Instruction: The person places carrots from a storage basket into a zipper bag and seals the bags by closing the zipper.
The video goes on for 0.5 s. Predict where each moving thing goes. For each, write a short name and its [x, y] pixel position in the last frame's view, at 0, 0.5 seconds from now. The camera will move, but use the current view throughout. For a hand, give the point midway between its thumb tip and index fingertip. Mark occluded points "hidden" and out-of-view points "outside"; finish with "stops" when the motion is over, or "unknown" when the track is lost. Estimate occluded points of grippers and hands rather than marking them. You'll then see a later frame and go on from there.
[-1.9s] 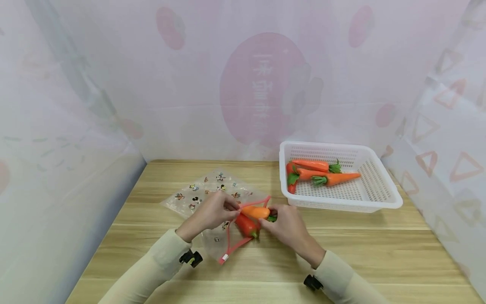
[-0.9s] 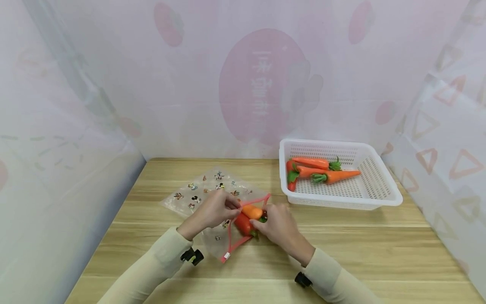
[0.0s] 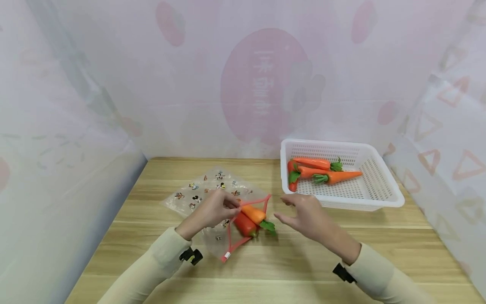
right hand: [271, 208] [286, 190]

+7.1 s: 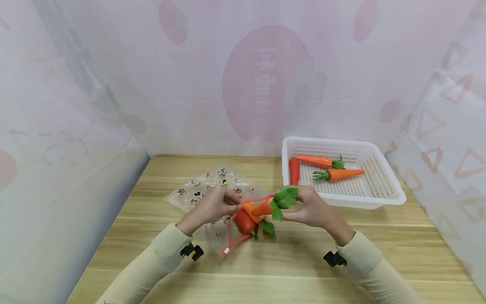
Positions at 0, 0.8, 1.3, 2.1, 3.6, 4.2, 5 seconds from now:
orange carrot with large leaves: [267, 207] [255, 210] [250, 209] stops
right hand: [270, 207] [258, 213] [250, 213] [246, 214] [308, 194] [334, 180] [345, 165]

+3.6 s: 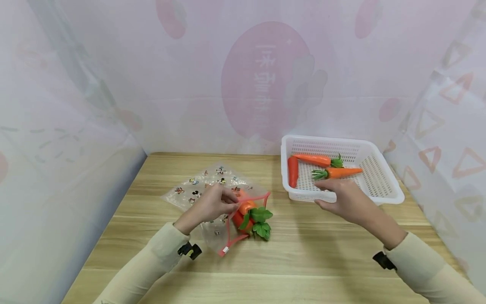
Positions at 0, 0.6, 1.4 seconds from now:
right hand: [308, 194] [333, 179] [344, 164]

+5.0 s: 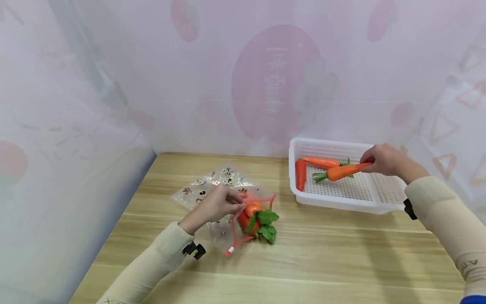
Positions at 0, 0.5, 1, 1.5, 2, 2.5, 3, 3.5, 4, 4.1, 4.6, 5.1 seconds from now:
long orange carrot with spiky green stems: [341, 171] [341, 174] [344, 178] [348, 180] [352, 177] [340, 182] [321, 193] [302, 206] [282, 217] [279, 218] [268, 223] [260, 228]
right hand: [353, 170] [350, 173] [355, 180] [363, 183] [370, 183] [359, 187] [339, 195] [320, 205] [299, 214] [296, 215] [281, 222] [270, 228]

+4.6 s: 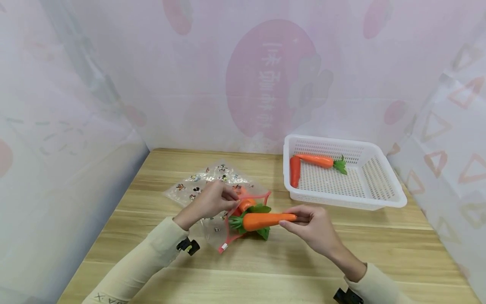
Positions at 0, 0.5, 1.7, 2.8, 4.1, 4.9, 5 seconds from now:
long orange carrot with spiky green stems: [262, 220] [255, 225] [241, 227] [234, 224] [230, 227] stops
right hand: [275, 219] [264, 225] [243, 233] [230, 227] [247, 218] [284, 187] [286, 183]

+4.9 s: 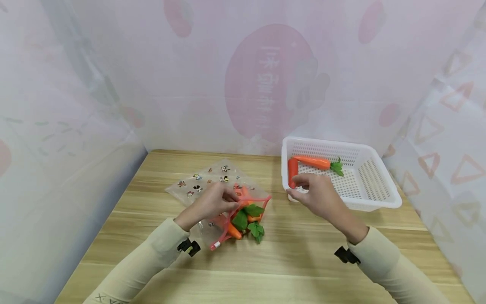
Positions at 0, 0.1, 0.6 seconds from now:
right hand: [282, 188] [285, 184] [291, 179]

